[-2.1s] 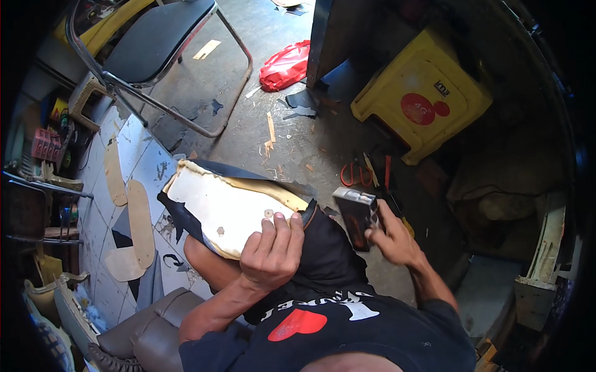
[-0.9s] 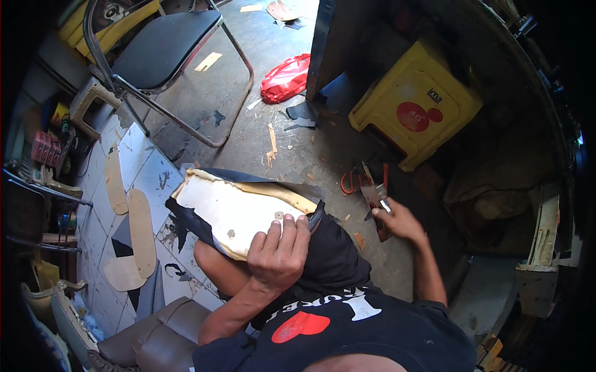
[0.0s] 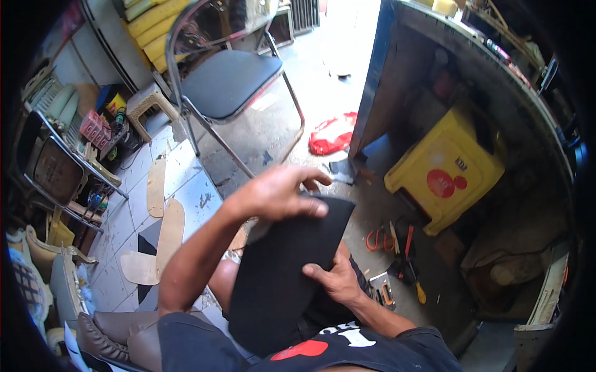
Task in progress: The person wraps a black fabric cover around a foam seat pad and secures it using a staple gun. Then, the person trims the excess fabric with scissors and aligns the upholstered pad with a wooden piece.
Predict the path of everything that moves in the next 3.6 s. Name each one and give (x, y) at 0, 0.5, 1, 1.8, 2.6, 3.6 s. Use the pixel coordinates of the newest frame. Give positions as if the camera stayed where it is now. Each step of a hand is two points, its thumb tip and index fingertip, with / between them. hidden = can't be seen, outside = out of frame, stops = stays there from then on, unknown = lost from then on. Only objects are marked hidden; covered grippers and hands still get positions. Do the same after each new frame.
foam seat pad with black fabric cover: (284, 265) (291, 284) (294, 285) (299, 281) (299, 289) (306, 288)
left hand: (323, 213)/(324, 182) (301, 247)/(303, 231) (295, 246)/(300, 225) (301, 228)/(296, 233) (306, 254)/(302, 241) (308, 252)/(303, 242)
right hand: (306, 266)/(306, 241) (330, 240)/(334, 195) (316, 242)/(317, 234) (310, 225)/(313, 221) (323, 226)/(324, 213) (336, 258)/(338, 240)

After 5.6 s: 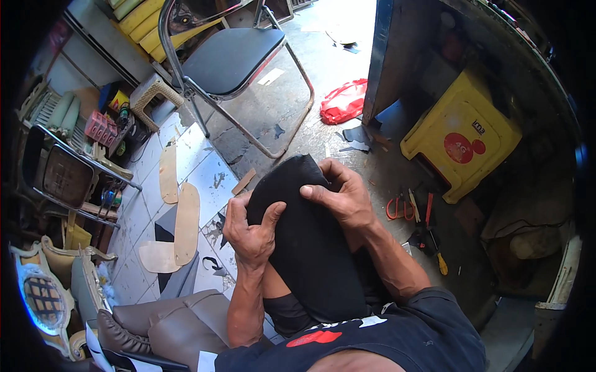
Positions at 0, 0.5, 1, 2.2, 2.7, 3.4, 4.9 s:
foam seat pad with black fabric cover: (305, 237) (310, 234) (316, 230) (322, 238) (319, 251) (315, 248) (253, 171)
left hand: (284, 204)/(256, 198) (295, 172)/(285, 148) (296, 158)/(291, 155) (302, 193)/(293, 179) (303, 212)/(287, 195) (298, 214)/(285, 198) (239, 196)/(217, 177)
right hand: (302, 189)/(312, 183) (302, 177)/(306, 170) (305, 160)/(305, 158) (306, 182)/(303, 185) (307, 222)/(315, 209) (317, 241)/(330, 217) (398, 265)/(417, 255)

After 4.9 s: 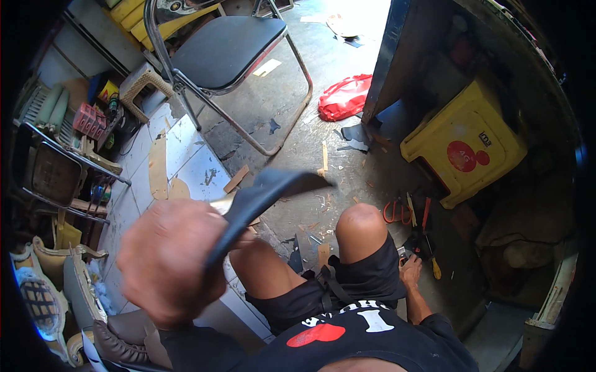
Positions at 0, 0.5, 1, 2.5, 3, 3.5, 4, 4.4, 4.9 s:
foam seat pad with black fabric cover: (256, 203) (321, 206) (319, 198) (314, 200) (308, 203) (318, 203) (303, 207) (297, 182) (294, 193)
metal staple gun: (404, 258) (402, 253) (383, 254) (375, 227) (366, 212) (362, 190) (358, 182) (396, 241) (384, 264)
left hand: (240, 230)/(213, 217) (345, 251)/(345, 247) (342, 250)/(338, 252) (343, 267)/(339, 273) (342, 272)/(338, 278) (351, 280)/(343, 284) (354, 274)/(348, 277) (360, 274)/(361, 256) (347, 248)/(348, 243)
right hand: (393, 266)/(412, 257) (397, 263)/(403, 258) (397, 268)/(399, 256) (391, 240)/(395, 230) (387, 221)/(390, 213) (389, 201)/(399, 193) (384, 197)/(391, 183) (404, 261)/(412, 249) (395, 282)/(398, 269)

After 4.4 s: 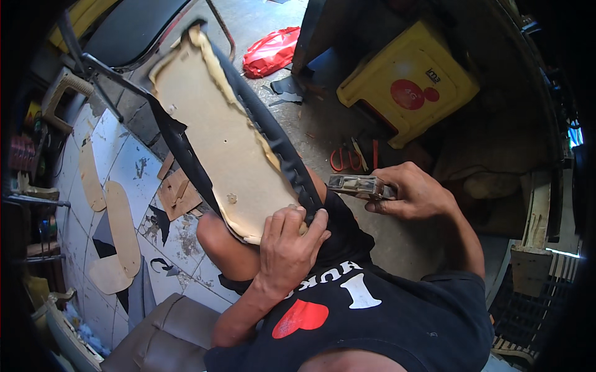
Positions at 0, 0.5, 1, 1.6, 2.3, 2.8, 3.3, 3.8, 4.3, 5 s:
foam seat pad with black fabric cover: (228, 144) (227, 157) (218, 146) (233, 152) (275, 178) (201, 137) (270, 235) (248, 253) stops
metal staple gun: (359, 187) (354, 216) (342, 224) (374, 187) (383, 242) stops
left hand: (325, 233)/(321, 213) (303, 206)/(303, 201) (304, 213)/(303, 205) (289, 214)/(293, 206) (314, 236)/(334, 215) unknown
right hand: (371, 208)/(376, 194) (367, 232)/(366, 218) (357, 232)/(362, 214) (373, 204)/(377, 196) (338, 188)/(338, 165) (260, 153)/(243, 110) (308, 166)/(314, 99) (248, 183)/(236, 172) (244, 176)/(220, 164) (219, 176)/(231, 163)

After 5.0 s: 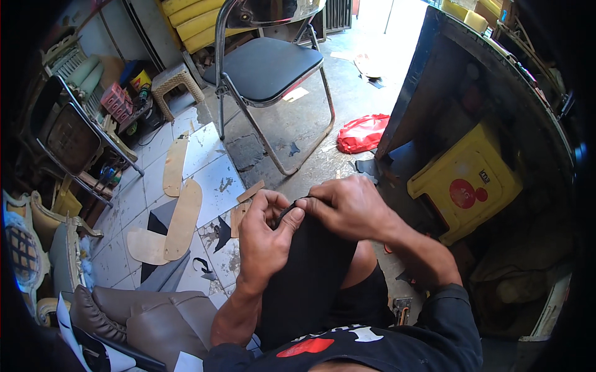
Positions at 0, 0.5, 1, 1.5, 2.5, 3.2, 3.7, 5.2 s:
foam seat pad with black fabric cover: (305, 270) (324, 276) (315, 276) (320, 265) (327, 235) (350, 234) (362, 237) (313, 253)
metal staple gun: (401, 311) (401, 311) (401, 311) (396, 307) (387, 284) (397, 290) (386, 307) (386, 307)
left hand: (300, 211)/(288, 207) (328, 257)/(321, 226) (310, 247)/(304, 231) (308, 247)/(301, 228) (365, 266)/(369, 259) (357, 269)/(369, 248) (357, 261)/(356, 251) (209, 243)/(225, 242)
right hand: (307, 208)/(317, 205) (316, 228)/(322, 235) (364, 184)/(362, 191) (386, 318)/(406, 312) (395, 297)/(398, 286) (394, 298)/(404, 295) (378, 252)/(374, 222) (427, 228)/(421, 234)

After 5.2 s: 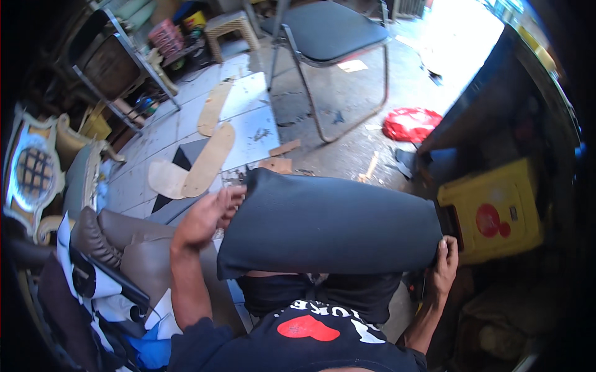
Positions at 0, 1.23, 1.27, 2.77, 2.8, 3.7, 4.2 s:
foam seat pad with black fabric cover: (328, 226) (323, 230) (325, 229) (337, 204) (334, 208) (345, 218) (330, 213)
left hand: (228, 187)/(244, 190) (291, 235)/(268, 199) (297, 235)/(276, 200) (315, 225)/(329, 217) (316, 228)/(332, 218) (336, 217)/(334, 200) (320, 208)/(322, 206)
right hand: (444, 241)/(437, 244) (419, 238)/(417, 244) (416, 240)/(416, 244) (377, 201)/(391, 189) (374, 204)/(388, 193) (376, 203)/(382, 191) (412, 232)/(422, 229)

